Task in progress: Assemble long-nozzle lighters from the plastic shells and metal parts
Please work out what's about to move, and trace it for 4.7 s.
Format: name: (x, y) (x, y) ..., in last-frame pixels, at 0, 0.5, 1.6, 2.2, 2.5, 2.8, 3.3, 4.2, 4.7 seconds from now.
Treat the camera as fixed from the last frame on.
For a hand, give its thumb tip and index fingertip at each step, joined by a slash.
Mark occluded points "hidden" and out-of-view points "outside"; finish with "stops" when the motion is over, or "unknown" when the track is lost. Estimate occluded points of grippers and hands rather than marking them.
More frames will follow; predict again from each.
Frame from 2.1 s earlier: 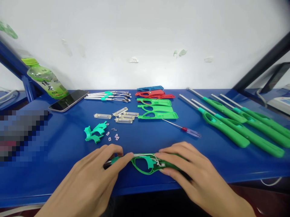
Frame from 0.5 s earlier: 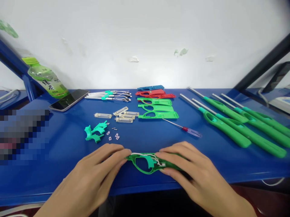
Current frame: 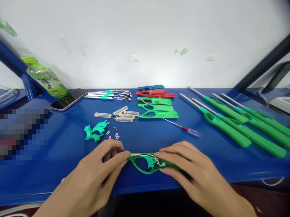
metal nozzle tube with teal collar and wires: (129, 157) (65, 177) (108, 159) (108, 158) (109, 159) (110, 157) (114, 158) (89, 161) (89, 161)
left hand: (121, 161)/(131, 156) (113, 162)/(132, 159) (111, 160)/(135, 157) (110, 160)/(134, 158) (112, 161)/(136, 159) (114, 160)/(136, 158) (129, 160)/(135, 165) (129, 157)/(138, 154) (132, 155)/(140, 152)

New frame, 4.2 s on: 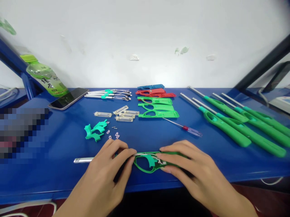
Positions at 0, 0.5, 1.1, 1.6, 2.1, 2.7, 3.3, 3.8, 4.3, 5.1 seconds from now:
left hand: (130, 156)/(138, 153) (132, 155)/(140, 151) (130, 156)/(143, 154) (130, 158)/(144, 152) (129, 158)/(141, 156) (128, 160)/(142, 156) (129, 161)/(143, 155) (127, 162)/(143, 157) (129, 160)/(143, 156) (128, 160)/(143, 152)
right hand: (166, 165)/(156, 159) (165, 165)/(154, 158) (164, 166)/(154, 158) (164, 165)/(154, 156) (164, 164)/(158, 160) (161, 156)/(159, 160) (160, 149)/(159, 152) (161, 147)/(159, 149) stops

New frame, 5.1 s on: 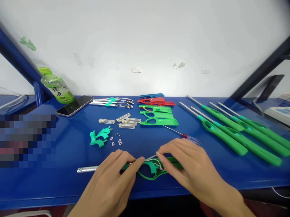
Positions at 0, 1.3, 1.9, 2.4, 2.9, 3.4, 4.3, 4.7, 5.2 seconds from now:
metal nozzle tube with teal collar and wires: (94, 169) (97, 164) (97, 165) (98, 165) (117, 165) stops
clear plastic fuel tank: (126, 127) (126, 127) (126, 127) (126, 127) (125, 127) (126, 126) (155, 126) (152, 133) (155, 133)
small pale plastic clip: (121, 143) (121, 143) (121, 143) (121, 143) (121, 143) (121, 143) (132, 134) (139, 129) (141, 127)
left hand: (130, 167)/(145, 158) (132, 166)/(145, 162) (132, 167)/(145, 162) (130, 168)/(145, 157) (102, 137)/(105, 139) (109, 141)/(114, 140) (117, 135)/(121, 139) (134, 127)/(141, 131) (138, 126)/(141, 127)
right hand: (160, 155)/(159, 156) (161, 164)/(154, 166) (166, 163)/(153, 163) (164, 156)/(156, 155) (132, 131)/(131, 130) (127, 130)/(127, 122) (155, 127)/(151, 128) (153, 137)/(148, 134) (154, 137)/(150, 135)

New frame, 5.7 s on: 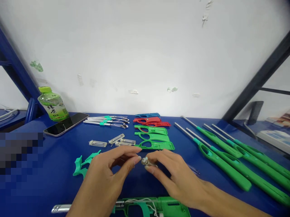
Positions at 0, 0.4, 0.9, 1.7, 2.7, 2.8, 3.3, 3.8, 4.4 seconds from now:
metal nozzle tube with teal collar and wires: (116, 206) (116, 206) (116, 206) (116, 206) (89, 205) stops
clear plastic fuel tank: (150, 162) (150, 164) (151, 165) (150, 171) (172, 188) (172, 188) (169, 189) (168, 189) (161, 189)
small pale plastic clip: (140, 158) (141, 158) (141, 164) (145, 170) (161, 193) (161, 192) (160, 192) (160, 192) (156, 190)
left hand: (139, 154)/(142, 155) (139, 153)/(142, 157) (142, 158)/(141, 164) (144, 162)/(127, 182) (150, 188)/(154, 204) (151, 189)/(154, 204) (150, 188)/(153, 203) (150, 187)/(152, 202) (149, 185)/(152, 197)
right hand: (148, 166)/(145, 165) (148, 169)/(144, 165) (149, 170)/(144, 167) (151, 172)/(144, 165) (163, 184)/(183, 195) (163, 184)/(182, 196) (163, 187)/(182, 195) (162, 185)/(181, 194) (160, 184)/(164, 190)

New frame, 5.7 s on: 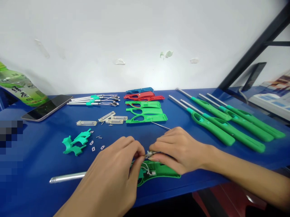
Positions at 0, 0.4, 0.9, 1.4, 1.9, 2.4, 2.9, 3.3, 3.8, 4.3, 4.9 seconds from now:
metal nozzle tube with teal collar and wires: (82, 175) (82, 175) (83, 175) (87, 174) (93, 172) (92, 174) stops
clear plastic fuel tank: (152, 154) (153, 153) (155, 161) (155, 163) (156, 165) (158, 166) (158, 166) (159, 167) (161, 165) (160, 168) (158, 170)
left hand: (139, 154)/(140, 164) (138, 154)/(142, 161) (127, 173)/(139, 162) (125, 179)/(137, 162) (119, 185)/(139, 164) (138, 182)/(145, 165) (136, 180)/(148, 163) (136, 181)/(149, 164) (134, 181)/(149, 167) unknown
right hand: (151, 158)/(152, 155) (150, 155)/(153, 155) (156, 163)/(156, 163) (159, 163)/(153, 162) (160, 164)/(153, 162) (167, 167)/(151, 162) (170, 164)/(150, 162) (168, 164)/(148, 163) (163, 165)/(154, 165) (166, 160)/(159, 164) (151, 121)/(151, 119)

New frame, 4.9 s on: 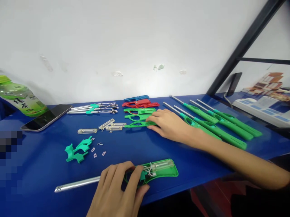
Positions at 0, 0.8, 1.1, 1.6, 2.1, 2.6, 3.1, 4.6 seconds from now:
green lighter shell half with teal trigger: (152, 171) (150, 175) (148, 178) stops
metal nozzle tube with teal collar and wires: (95, 180) (98, 180) (69, 188) (72, 187) (72, 187) (71, 191) (98, 181) (101, 184)
green lighter shell cover half: (144, 124) (150, 164) (151, 168) (150, 171) stops
left hand: (139, 182)/(141, 168) (119, 179)/(124, 155) (113, 179)/(125, 161) (118, 180)/(126, 161) (113, 183)/(125, 162) (115, 187)/(123, 163) (110, 189)/(122, 165) (113, 184)/(114, 171)
right hand: (149, 127)/(149, 124) (168, 155)/(156, 157) (160, 172)/(146, 157) (155, 179)/(149, 164) (154, 180)/(146, 164) stops

